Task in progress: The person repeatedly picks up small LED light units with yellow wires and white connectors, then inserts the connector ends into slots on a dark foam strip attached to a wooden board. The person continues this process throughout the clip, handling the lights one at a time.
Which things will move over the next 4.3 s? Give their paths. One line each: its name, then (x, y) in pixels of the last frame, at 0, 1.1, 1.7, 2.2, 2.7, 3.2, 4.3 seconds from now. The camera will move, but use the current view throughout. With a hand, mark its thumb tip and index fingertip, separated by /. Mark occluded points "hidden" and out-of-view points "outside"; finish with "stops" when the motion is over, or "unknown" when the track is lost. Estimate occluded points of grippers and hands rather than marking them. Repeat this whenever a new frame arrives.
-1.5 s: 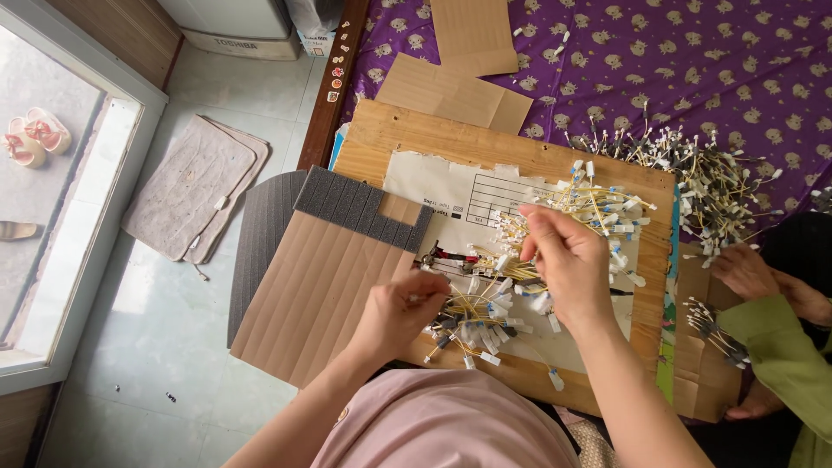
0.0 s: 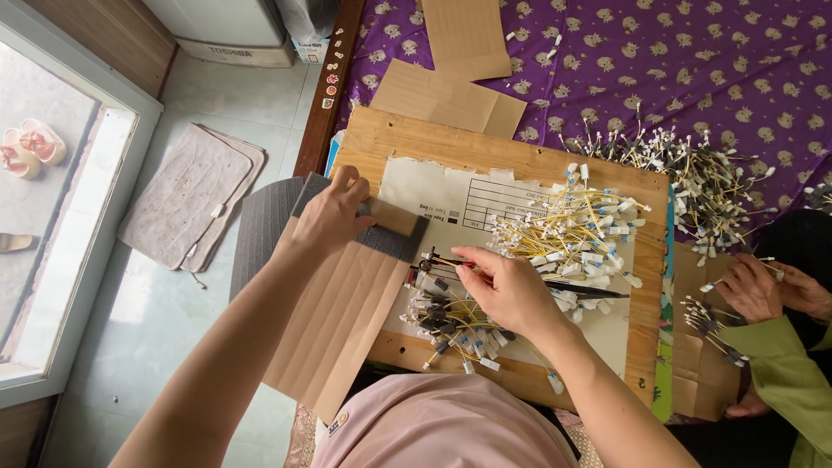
brown backing sheet with dark foam strips: (335, 294) (328, 271) stops
yellow wire with white connectors: (462, 263) (454, 262) (457, 262) (464, 261) (470, 275) (468, 278) (474, 282)
small dark foam strip: hidden (450, 284) (450, 270) (453, 265) (457, 274) (458, 279) (465, 280)
left hand: (371, 221)/(361, 202) (447, 297)/(437, 296) (449, 278)/(438, 285) (449, 268)/(438, 285) (420, 238)/(465, 265) (443, 249)/(456, 252) (471, 299)/(466, 232)
right hand: (464, 269)/(454, 255) (467, 273)/(455, 268) (468, 270)/(455, 265) (468, 267)/(464, 266) (472, 284)/(472, 284) (476, 283)/(468, 280) (480, 285)/(481, 292)

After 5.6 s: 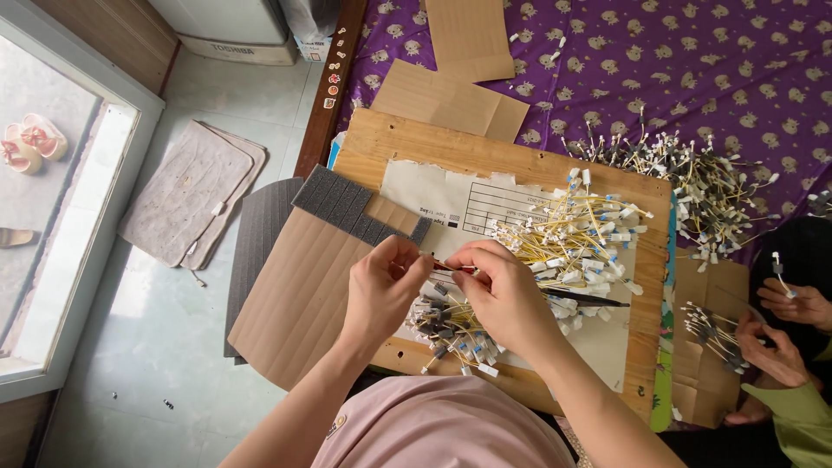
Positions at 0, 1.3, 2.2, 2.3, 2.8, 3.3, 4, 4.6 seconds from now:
yellow wire with white connectors: (452, 266) (462, 267) (458, 268) (458, 268) (460, 271) (469, 281) (472, 283) (470, 295)
small dark foam strip: hidden (421, 227) (448, 277) (448, 277) (448, 269) (457, 282) (456, 275) (460, 294)
left hand: (428, 258)/(418, 270) (409, 229)/(410, 229) (447, 283)/(437, 291) (449, 278)/(439, 290) (447, 273)/(444, 306) (463, 298)/(465, 256) (433, 272)/(439, 233) (469, 304)/(454, 231)
right hand: (454, 275)/(448, 268) (465, 274)/(459, 262) (466, 276)/(455, 263) (464, 276)/(455, 263) (464, 266)/(461, 267) (472, 283)/(471, 285) (473, 287)/(472, 290) (470, 295)/(471, 304)

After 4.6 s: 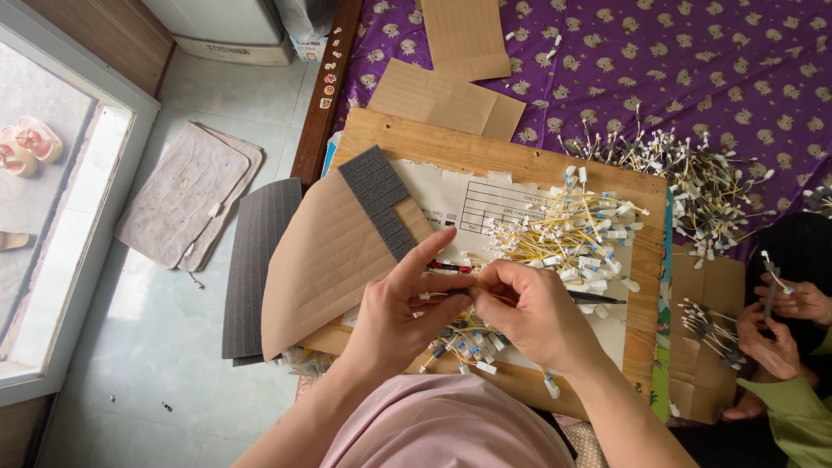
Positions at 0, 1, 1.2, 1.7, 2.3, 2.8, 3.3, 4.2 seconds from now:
yellow wire with white connectors: hidden (558, 262) (574, 249) (654, 236) (606, 213) (596, 197) (569, 198) (456, 264)
small dark foam strip: hidden hidden hidden hidden (406, 188) (398, 176) (531, 178) (391, 208)
left hand: (466, 303)/(450, 230) (398, 205)/(389, 187) (413, 212)/(400, 192) (399, 196)/(397, 203) (394, 192)/(407, 184) (389, 158)/(393, 176) (546, 238)/(562, 179) (423, 260)/(397, 215)
right hand: (467, 293)/(468, 303) (562, 261)/(568, 259) (578, 248)/(570, 241) (671, 206)/(653, 184) (626, 195)/(612, 164) (588, 202)/(571, 174) (641, 172)/(549, 142) (471, 271)/(463, 277)

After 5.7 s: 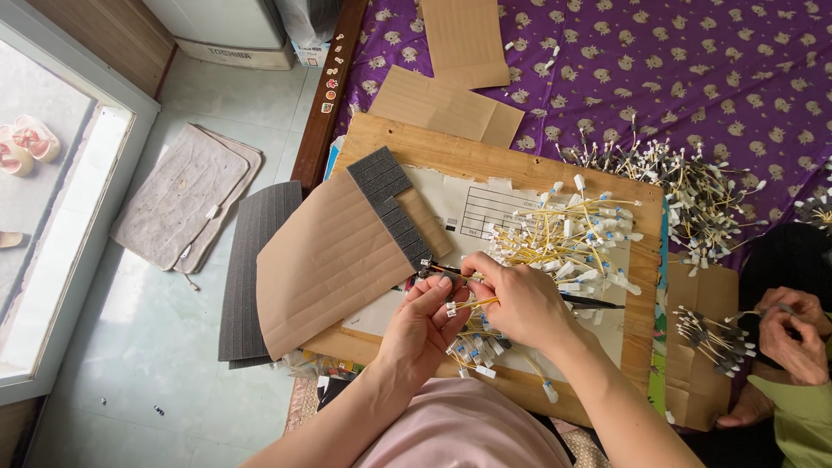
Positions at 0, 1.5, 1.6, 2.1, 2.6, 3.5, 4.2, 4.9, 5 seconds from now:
yellow wire with white connectors: (460, 274) (473, 283) (474, 281) (474, 282) (474, 290) (432, 299) (444, 299) (457, 299) (457, 298)
yellow wire with white connectors: (478, 303) (522, 293) (520, 294) (520, 300) (519, 291) (499, 257) (492, 286) (503, 291) (503, 290)
small dark foam strip: (449, 282) (460, 283) (461, 277) (461, 280) (465, 289) (431, 298) (437, 298) (447, 299) (447, 299)
left hand: (449, 281)/(444, 282) (473, 300)/(461, 254) (464, 290)/(461, 259) (436, 265)/(462, 250) (470, 309)/(467, 239) (446, 300)/(444, 288) (445, 306)/(456, 280) (454, 310)/(457, 296) (455, 309)/(455, 294)
right hand: (476, 283)/(466, 277) (482, 288)/(475, 285) (484, 290)/(478, 287) (485, 291)/(477, 288) (483, 295)/(475, 291) (484, 259)/(470, 248) (476, 295)/(460, 281) (463, 301)/(470, 315) (464, 300)/(470, 314)

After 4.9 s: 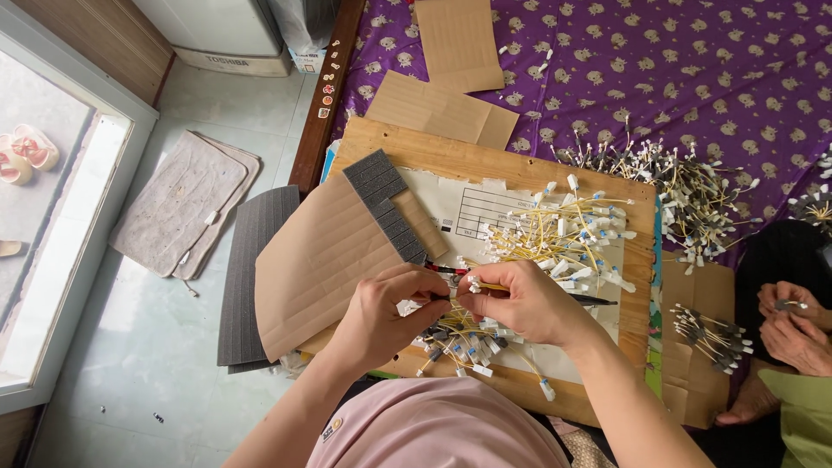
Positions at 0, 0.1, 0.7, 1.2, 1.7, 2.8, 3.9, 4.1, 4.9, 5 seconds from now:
yellow wire with white connectors: (493, 287) (493, 287) (484, 256) (462, 264) (455, 273) (458, 270) (453, 268) (454, 270) (461, 271) (463, 273)
small dark foam strip: hidden hidden hidden hidden hidden (362, 220) (444, 281) (446, 280) (450, 254) (449, 263)
left hand: (445, 307)/(448, 293) (446, 306)/(446, 291) (444, 310)/(444, 307) (426, 256)/(425, 267) (417, 257)/(415, 274) (373, 251)/(363, 236) (443, 273)/(438, 284) (446, 269)/(437, 281) (405, 239)/(455, 256) (410, 237)/(458, 262)
right hand: (454, 298)/(461, 311) (455, 297)/(461, 310) (481, 261)/(459, 270) (456, 269)/(446, 265) (462, 287)/(449, 266) (459, 276)/(453, 264) (457, 277)/(450, 269) (462, 281)/(451, 267) (468, 272)/(470, 272) (468, 274)/(469, 272)

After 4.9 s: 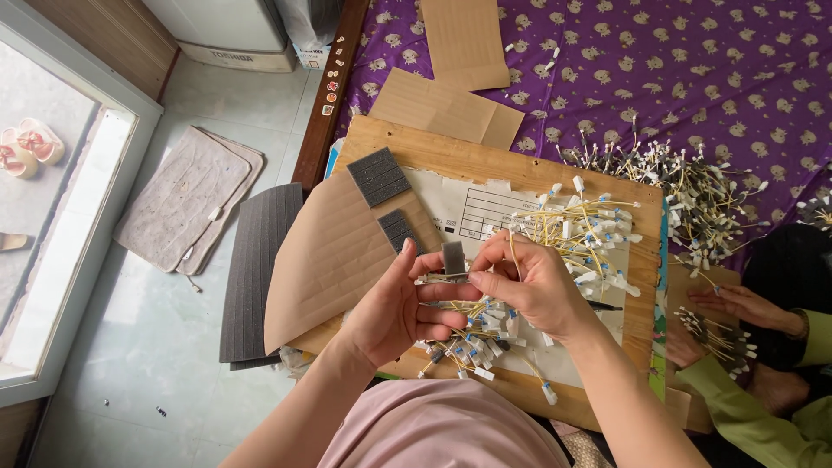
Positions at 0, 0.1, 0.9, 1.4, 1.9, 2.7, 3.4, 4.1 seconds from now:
yellow wire with white connectors: (515, 257) (512, 258) (510, 262) (514, 255) (504, 256) (446, 282) (448, 268) (456, 272)
small dark foam strip: (454, 259) (453, 269) (450, 268) (457, 284) (453, 258) hidden hidden hidden
left hand: (409, 243)/(460, 260) (414, 242)/(462, 267) (420, 247)/(434, 219) (454, 300)/(449, 227) (479, 307)/(475, 295) (424, 306)/(419, 324) (405, 257)/(406, 261) (392, 238)/(380, 228)
right hand: (472, 277)/(474, 278) (472, 279)/(473, 278) (468, 284)/(469, 281) (470, 280)/(471, 280) (477, 262)/(467, 265) (486, 305)/(453, 291) (457, 271)/(450, 269) (459, 275)/(453, 271)

